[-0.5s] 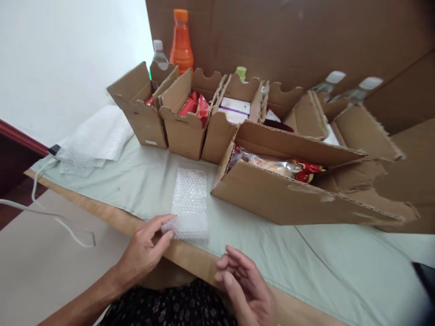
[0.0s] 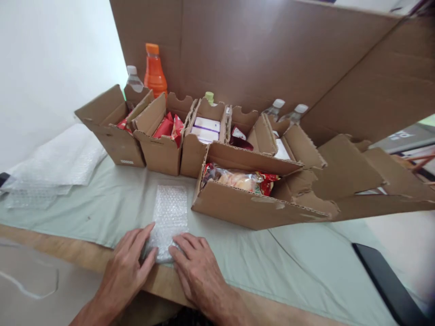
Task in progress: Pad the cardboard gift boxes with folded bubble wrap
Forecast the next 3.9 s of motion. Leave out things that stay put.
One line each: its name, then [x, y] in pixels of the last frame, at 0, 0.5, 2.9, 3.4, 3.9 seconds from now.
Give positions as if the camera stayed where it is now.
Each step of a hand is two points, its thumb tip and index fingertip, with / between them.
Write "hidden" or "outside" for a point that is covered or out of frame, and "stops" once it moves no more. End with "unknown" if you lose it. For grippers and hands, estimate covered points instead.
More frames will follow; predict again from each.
bubble wrap sheet: [169, 222] [170, 225] [267, 214] [277, 210] [277, 210]
left hand: [152, 245]/[156, 225] [155, 248]/[163, 237] unknown
right hand: [178, 261]/[168, 253] [182, 246]/[172, 240] [280, 209]/[275, 215] [300, 200]/[285, 190] [359, 298]/[341, 283]

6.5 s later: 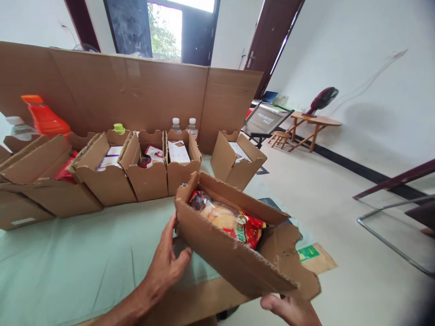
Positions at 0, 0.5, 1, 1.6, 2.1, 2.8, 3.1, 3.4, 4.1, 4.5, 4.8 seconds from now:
cardboard box with rice cracker bag: [235, 237] [253, 232] [263, 231] [261, 211] [265, 202] [242, 201] [234, 190] [221, 179] [214, 165] [210, 158] [210, 158]
left hand: [187, 245]/[176, 213] [195, 212]/[201, 190] [197, 205]/[205, 185] [200, 209]/[204, 186] [201, 208]/[206, 188] [202, 203]/[202, 189] [201, 202]/[201, 191] [199, 203]/[201, 189] [201, 203]/[203, 189] [207, 200]/[204, 193] [211, 202]/[209, 194]

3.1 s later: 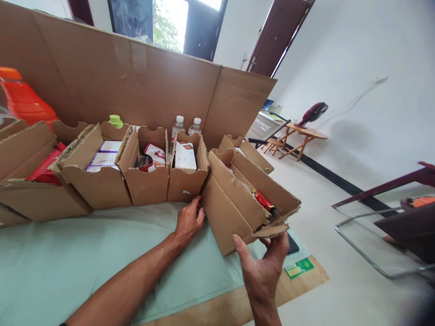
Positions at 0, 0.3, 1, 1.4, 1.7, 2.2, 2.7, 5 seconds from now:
cardboard box with rice cracker bag: [241, 201] [226, 186] [218, 170] [215, 164] stops
cardboard box with white carton: [188, 168] [188, 168] [188, 168] [188, 168] [187, 165] [238, 265] [175, 245] [127, 214]
left hand: [202, 209]/[202, 196] [200, 210]/[203, 195] [202, 210]/[204, 195] [208, 208]/[206, 199] [213, 210]/[211, 201] [148, 286]/[155, 265] [128, 287]/[125, 249] outside
right hand: [234, 232]/[277, 219] [227, 220]/[249, 202] [211, 208]/[215, 187] [209, 189]/[211, 169] [193, 175]/[188, 175] [321, 323]/[318, 287] [212, 279]/[216, 255] unknown

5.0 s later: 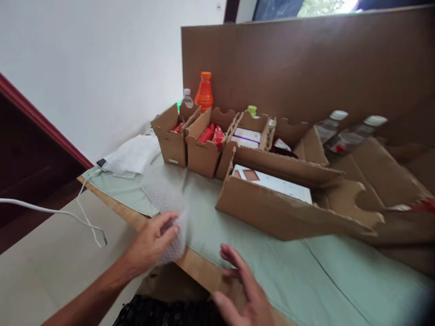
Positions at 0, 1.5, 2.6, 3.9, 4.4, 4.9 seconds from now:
bubble wrap sheet: [167, 213] outside outside outside outside outside
left hand: [179, 224]/[182, 217] [328, 302]/[328, 268] outside outside/[329, 325] outside/[319, 325] outside/[308, 299]

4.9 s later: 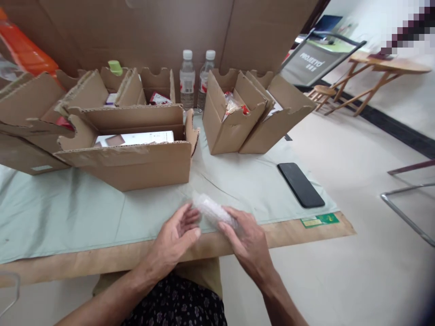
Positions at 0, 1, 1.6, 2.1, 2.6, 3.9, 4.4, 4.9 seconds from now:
cardboard box with white carton: [129, 152] [129, 152] [129, 152] [129, 152] [145, 155] [215, 198] [223, 163] [213, 148]
bubble wrap sheet: [214, 211] [189, 84] [182, 135] [178, 136] [191, 146] [249, 215] [239, 183] [216, 174]
left hand: [201, 226]/[198, 206] [152, 208]/[159, 197] [153, 210]/[160, 204] [126, 210]/[130, 199] [133, 182]/[118, 161] [166, 196]/[160, 171] [184, 171]/[180, 150] [188, 179]/[185, 155]
right hand: [219, 219]/[218, 209] [198, 75]/[211, 66] [185, 129]/[189, 134] [187, 119]/[193, 129] [184, 173]/[189, 160] unknown

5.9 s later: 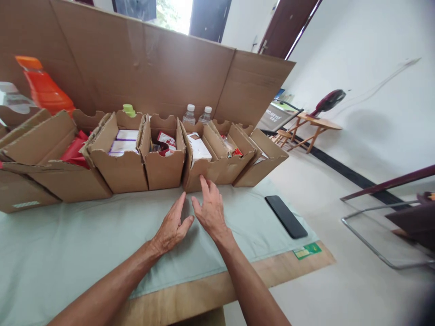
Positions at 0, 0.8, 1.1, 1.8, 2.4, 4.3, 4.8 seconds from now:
cardboard box with white carton: [201, 158] [198, 144] stops
cardboard box with dark red pouch: [163, 153] [163, 153] [163, 152] [221, 249] [169, 192] [156, 190] [156, 190]
left hand: [191, 216]/[186, 193] [189, 217]/[195, 202] [169, 205]/[176, 200] [157, 268]/[145, 229] [134, 238]/[119, 213] outside unknown
right hand: [195, 197]/[199, 176] [178, 164]/[171, 145] [174, 161]/[169, 162] [255, 289]/[256, 254] [195, 213]/[197, 205] unknown

